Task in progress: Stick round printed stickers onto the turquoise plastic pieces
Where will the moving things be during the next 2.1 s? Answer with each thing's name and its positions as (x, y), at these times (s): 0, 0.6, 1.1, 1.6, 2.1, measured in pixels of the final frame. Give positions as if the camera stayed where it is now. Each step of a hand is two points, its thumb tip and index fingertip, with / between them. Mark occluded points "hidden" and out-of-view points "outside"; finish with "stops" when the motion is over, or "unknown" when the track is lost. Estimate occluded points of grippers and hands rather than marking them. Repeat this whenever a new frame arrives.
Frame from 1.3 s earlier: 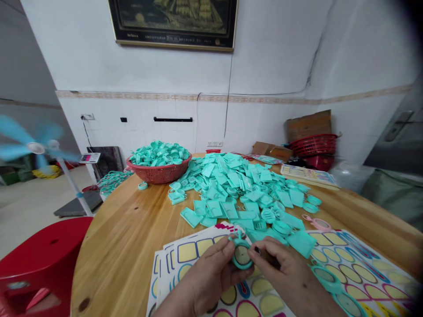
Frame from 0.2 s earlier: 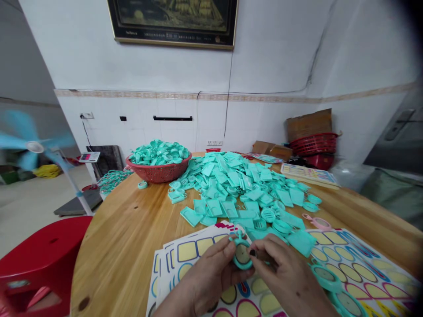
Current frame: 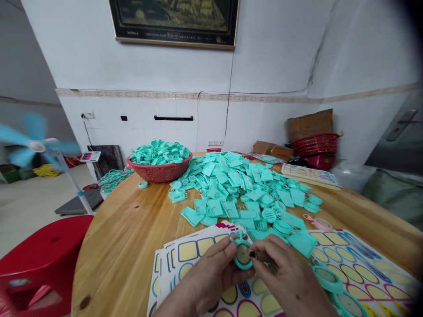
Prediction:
turquoise round plastic piece: (243, 254) (242, 253) (245, 259) (255, 258) (320, 294)
round clock-face sticker: (243, 254) (242, 254) (245, 259) (255, 260) (321, 296)
left hand: (237, 244)/(244, 246) (238, 245)/(248, 244) (239, 247)/(251, 241) (245, 250)/(254, 242) (211, 225)/(212, 216)
right hand: (258, 256)/(250, 256) (259, 254)/(253, 248) (243, 255)/(248, 249) (260, 248)/(257, 257) (327, 287)/(321, 296)

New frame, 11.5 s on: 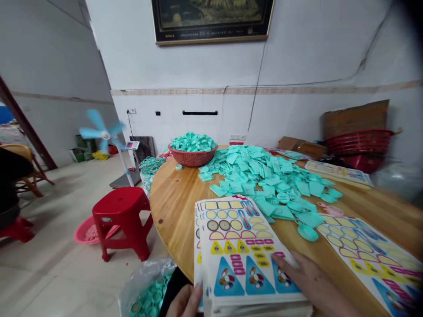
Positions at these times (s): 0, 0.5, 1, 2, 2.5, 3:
thick stack of sticker sheets: (238, 249) (199, 224) (197, 222) (192, 220) stops
thin stack of sticker sheets: hidden hidden hidden (281, 225) (290, 268) (296, 296)
round clock-face sticker: hidden hidden hidden (260, 194) (265, 234) (269, 262)
right hand: (277, 251)/(279, 266) (224, 228)/(229, 233) (224, 211)/(227, 223) unknown

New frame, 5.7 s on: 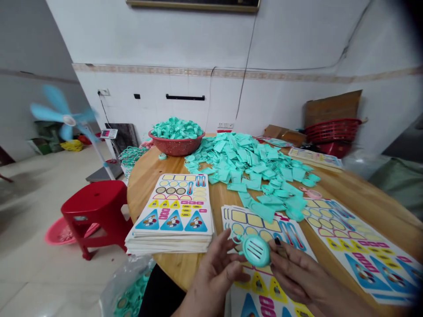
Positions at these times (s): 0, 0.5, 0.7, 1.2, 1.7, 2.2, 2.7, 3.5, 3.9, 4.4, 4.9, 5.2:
turquoise round plastic piece: hidden (250, 269) (257, 286) (222, 257) (236, 258) (236, 256) (236, 257) (236, 257) (237, 257) (247, 263) (252, 268) (252, 267)
round clock-face sticker: hidden (255, 249) (255, 249) (255, 249) (255, 249) (255, 249) (255, 249) (254, 249) (266, 249) (261, 262) (259, 268) (255, 268)
left hand: (240, 263)/(234, 230) (248, 271)/(244, 253) (253, 287)/(258, 267) (217, 240)/(221, 240) (232, 244)/(236, 244) (234, 243)/(237, 245) (234, 244)/(237, 246) (234, 243)/(237, 243) (233, 241)/(238, 244) (256, 277)/(255, 246) (263, 288)/(258, 254) (262, 285)/(256, 252)

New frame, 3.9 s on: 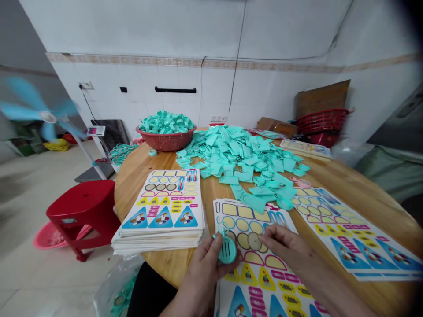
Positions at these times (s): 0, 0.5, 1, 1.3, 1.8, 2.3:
turquoise round plastic piece: (226, 250) (235, 257) (240, 261) stops
round clock-face sticker: (254, 240) (249, 254) (246, 260) (243, 260) (239, 263) (239, 263)
left hand: (222, 235)/(228, 237) (243, 270)/(243, 238) (250, 280)/(246, 247) (249, 278)/(244, 245) (250, 279)/(246, 248) (253, 282)/(249, 247)
right hand: (261, 233)/(268, 243) (256, 247)/(264, 252) (254, 250)/(261, 256) (252, 252)/(259, 258) (249, 253)/(254, 256) (249, 254)/(254, 255)

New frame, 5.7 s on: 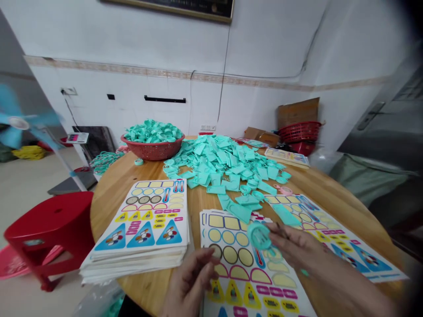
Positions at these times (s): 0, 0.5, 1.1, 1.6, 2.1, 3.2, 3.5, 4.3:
turquoise round plastic piece: (259, 235) (208, 286) (196, 267) (197, 263) (191, 262) stops
left hand: (211, 265)/(216, 253) (215, 287)/(220, 286) (198, 260)/(199, 253) (197, 257)/(199, 253) (197, 256)/(193, 251) stops
right hand: (267, 234)/(259, 232) (247, 257)/(238, 247) (228, 244)/(228, 249) (225, 249)/(226, 253) (225, 250)/(227, 254) (223, 250)/(226, 256) (221, 246)/(223, 251) (217, 248)/(223, 252)

